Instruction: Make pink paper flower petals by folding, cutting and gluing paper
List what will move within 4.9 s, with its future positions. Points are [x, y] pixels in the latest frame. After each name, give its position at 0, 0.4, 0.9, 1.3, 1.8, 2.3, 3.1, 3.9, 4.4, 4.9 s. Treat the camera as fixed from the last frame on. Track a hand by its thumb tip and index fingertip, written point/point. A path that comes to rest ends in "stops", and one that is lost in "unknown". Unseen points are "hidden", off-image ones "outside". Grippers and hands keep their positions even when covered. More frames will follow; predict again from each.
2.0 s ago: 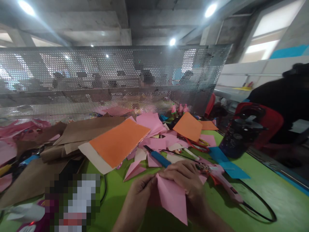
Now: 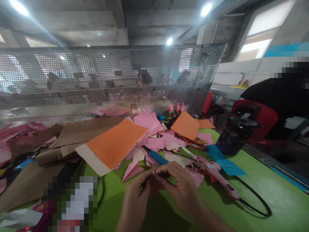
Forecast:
pink paper sheet: [154, 183] [155, 184] [151, 186] [144, 181] [148, 187] [151, 192] [155, 191] [155, 198] [158, 202] [158, 202]
left hand: [152, 180]/[158, 172] [154, 178]/[158, 172] [149, 172]/[150, 172] [138, 167]/[137, 167] [140, 173]/[139, 173] [148, 175]/[147, 170] [145, 176]/[151, 183] [146, 182]/[155, 188] [148, 184]/[156, 186] [154, 183]/[153, 184]
right hand: [159, 175]/[157, 175] [159, 174]/[157, 177] [158, 177]/[155, 173] [164, 165]/[160, 159] [164, 173]/[163, 170] [167, 172]/[167, 170] [174, 169]/[167, 165] [156, 180]/[160, 183] [156, 183]/[159, 190] [154, 182]/[162, 189]

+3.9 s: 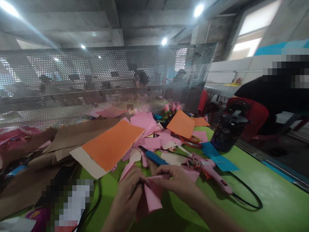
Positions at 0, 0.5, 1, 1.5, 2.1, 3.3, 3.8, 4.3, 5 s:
pink paper sheet: [150, 197] [153, 201] [153, 201] [145, 192] [143, 189] [145, 185] [149, 181] [147, 186] [148, 180]
left hand: [142, 182]/[150, 187] [143, 184]/[152, 185] [149, 183]/[148, 183] [140, 176]/[138, 174] [139, 174]/[137, 171] [143, 174]/[145, 170] [147, 180]/[148, 184] [148, 190]/[150, 196] [146, 175]/[149, 178]
right hand: [151, 179]/[155, 182] [151, 182]/[154, 189] [149, 182]/[158, 188] [158, 180]/[157, 176] [157, 170]/[158, 177] [156, 170]/[158, 176] [152, 178]/[154, 178] [150, 180]/[152, 181] [155, 168]/[154, 172]

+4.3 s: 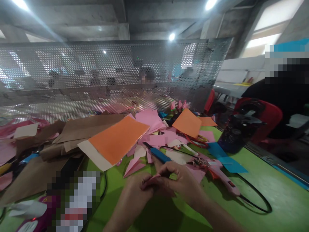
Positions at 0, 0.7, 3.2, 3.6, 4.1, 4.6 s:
pink paper sheet: [153, 182] [154, 177] [152, 173] [155, 175] [148, 167] [149, 166]
left hand: [154, 186]/[155, 192] [152, 171]/[154, 175] unknown
right hand: [156, 177]/[158, 177] [162, 165]/[160, 169] [160, 168]/[166, 175] [161, 168]/[168, 175] [154, 176]/[156, 180] [154, 175]/[156, 178]

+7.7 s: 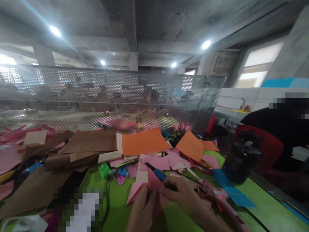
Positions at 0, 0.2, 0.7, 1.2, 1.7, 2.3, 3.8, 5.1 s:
pink paper sheet: [155, 189] [162, 192] [166, 199] [161, 183] [160, 199] [169, 212] [166, 196] [165, 194]
left hand: [158, 188]/[157, 185] [163, 189]/[163, 189] [160, 201]/[160, 203] [153, 184]/[151, 175] [154, 191]/[152, 202] [161, 201]/[161, 211] [155, 188]/[153, 189] [157, 188]/[153, 193]
right hand: [158, 188]/[161, 191] [161, 185]/[165, 188] [166, 181]/[169, 188] [169, 178]/[171, 184] [162, 190]/[161, 183] [163, 187]/[166, 193] [166, 190]/[166, 188] [165, 188]/[165, 188]

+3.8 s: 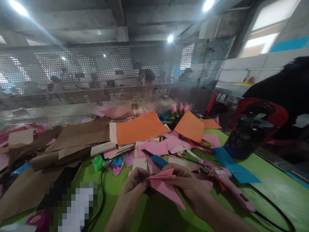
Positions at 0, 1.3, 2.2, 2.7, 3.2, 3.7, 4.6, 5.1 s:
pink paper sheet: [164, 186] [162, 184] [161, 183] [163, 165] [163, 168] [164, 174] [164, 176] [158, 181]
left hand: [150, 179]/[149, 179] [153, 178]/[150, 183] [152, 176]/[154, 180] [158, 183]/[160, 192] [156, 180]/[157, 195] [156, 183]/[155, 195] [150, 178]/[151, 186] [136, 169]/[138, 174]
right hand: [164, 179]/[163, 177] [162, 179]/[162, 178] [160, 186]/[156, 183] [164, 173]/[165, 177] [164, 173]/[165, 173] [165, 171]/[166, 160] [166, 168]/[168, 173] [164, 171]/[167, 179]

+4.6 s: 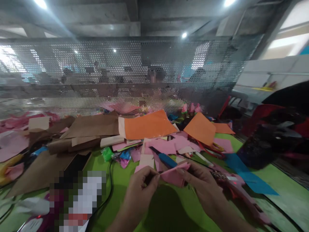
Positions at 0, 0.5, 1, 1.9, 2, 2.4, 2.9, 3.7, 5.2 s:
pink paper sheet: [174, 175] [167, 178] [168, 174] [160, 175] [161, 174] [161, 172] [162, 172] [168, 174] [166, 174]
folded pink paper triangle: [140, 168] [140, 168] [141, 175] [155, 178] [158, 182] [156, 184] [160, 179] [177, 181] [181, 180]
left hand: [159, 175]/[159, 182] [146, 165]/[147, 170] [138, 178]/[134, 167] [153, 176]/[150, 172] [155, 178]/[152, 177] [150, 167]/[155, 177] [158, 174]/[156, 158] [157, 175]/[154, 167] [156, 173]/[155, 184]
right hand: [177, 167]/[178, 173] [174, 170]/[176, 178] [177, 167]/[178, 174] [178, 175]/[170, 170] [179, 178]/[170, 174] [178, 179]/[167, 174] [176, 176]/[164, 173] [174, 167]/[167, 162] [177, 165]/[170, 169]

